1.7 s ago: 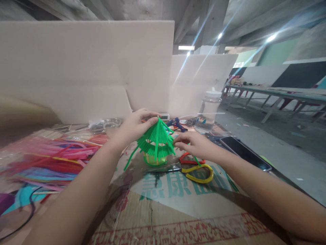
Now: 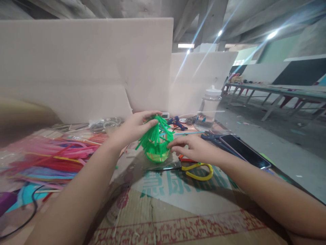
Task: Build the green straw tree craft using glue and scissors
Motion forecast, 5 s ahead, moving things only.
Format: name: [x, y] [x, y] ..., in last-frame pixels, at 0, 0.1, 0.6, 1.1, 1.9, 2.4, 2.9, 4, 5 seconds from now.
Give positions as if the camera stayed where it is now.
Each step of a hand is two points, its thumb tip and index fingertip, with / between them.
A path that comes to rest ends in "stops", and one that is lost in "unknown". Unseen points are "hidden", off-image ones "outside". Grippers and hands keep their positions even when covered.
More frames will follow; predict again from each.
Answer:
long green pipe cleaner: hidden [187, 144] [191, 149] [192, 150] [185, 137] [189, 152] stops
left hand: [160, 120]/[163, 115] [160, 119]/[163, 112] [119, 137]/[120, 138] [139, 142]/[142, 137] unknown
right hand: [173, 148]/[168, 150] [172, 146]/[172, 150] [180, 134]/[181, 137] [191, 132]/[189, 132] [180, 129]/[183, 134] [186, 131]/[191, 136] [186, 134]/[189, 137] [174, 139]/[181, 147] [182, 133]/[184, 136]

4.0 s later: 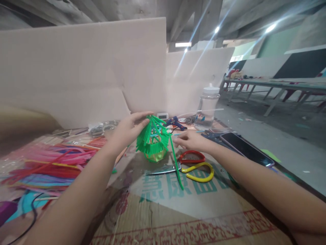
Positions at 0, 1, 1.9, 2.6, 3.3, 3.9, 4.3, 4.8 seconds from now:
blue hot glue gun: [175, 122] [175, 122] [175, 122] [178, 113] [182, 121] [179, 125] stops
right hand: [172, 141]/[180, 149] [181, 135]/[184, 137] [174, 128]/[174, 124] [174, 119]/[173, 119] [172, 129]/[177, 130] [171, 132]/[172, 130] stops

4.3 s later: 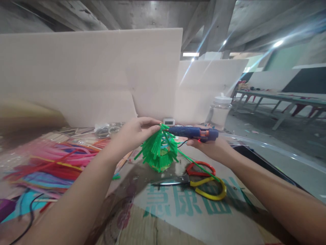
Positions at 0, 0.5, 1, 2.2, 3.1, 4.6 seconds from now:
blue hot glue gun: [194, 133] [194, 133] [193, 134] [191, 139] [192, 141] [192, 143]
right hand: [183, 141]/[185, 137] [183, 141]/[184, 138] [184, 142]/[184, 138] [183, 148]/[177, 132] [182, 152]/[177, 141] [184, 157]/[184, 150]

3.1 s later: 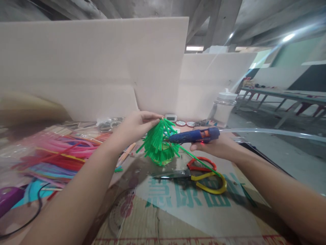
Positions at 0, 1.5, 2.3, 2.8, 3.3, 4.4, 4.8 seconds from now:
blue hot glue gun: [196, 136] [195, 140] [195, 141] [195, 141] [195, 141] [201, 132] [205, 129]
right hand: [185, 147]/[179, 136] [187, 151]/[187, 145] [187, 153]/[182, 143] [186, 151]/[178, 135] [187, 153]/[179, 137] [188, 143]/[189, 135] [189, 140]/[189, 132]

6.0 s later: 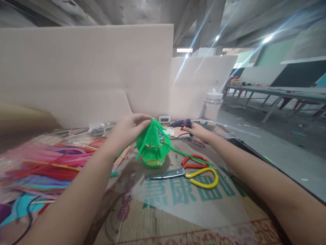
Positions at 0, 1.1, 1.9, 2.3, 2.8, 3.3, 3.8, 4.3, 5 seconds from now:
long green pipe cleaner: [192, 157] [192, 157] [184, 156] [171, 163] [170, 165] [169, 169] [168, 164] [169, 170] [163, 166]
left hand: [151, 121]/[153, 120] [145, 119]/[146, 118] [157, 123]/[157, 120] [157, 127]/[158, 124] [158, 129]/[159, 125] stops
right hand: [182, 128]/[181, 128] [186, 139]/[187, 141] [179, 141]/[183, 148] [164, 153]/[167, 157] [164, 151]/[167, 156] [163, 150]/[166, 156] [166, 150]/[169, 156] [160, 156]/[166, 161] [170, 151]/[169, 152]

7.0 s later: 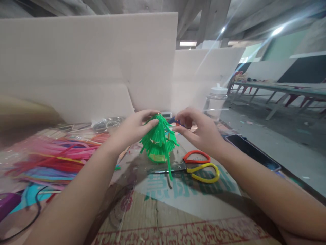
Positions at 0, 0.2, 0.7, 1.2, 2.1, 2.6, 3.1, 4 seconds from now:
long green pipe cleaner: [168, 154] [168, 154] [168, 154] [163, 156] [166, 161] [164, 160] [163, 159] [160, 164]
left hand: [159, 121]/[161, 114] [159, 120]/[161, 114] [159, 120]/[160, 115] [157, 122]/[159, 117] [160, 123]/[160, 120] [159, 122]/[159, 120] stops
right hand: [173, 129]/[175, 128] [167, 143]/[170, 140] [166, 145]/[166, 144] [164, 147]/[172, 158] [159, 145]/[162, 156] [158, 146]/[165, 157] [159, 146]/[166, 157] [156, 149]/[163, 159]

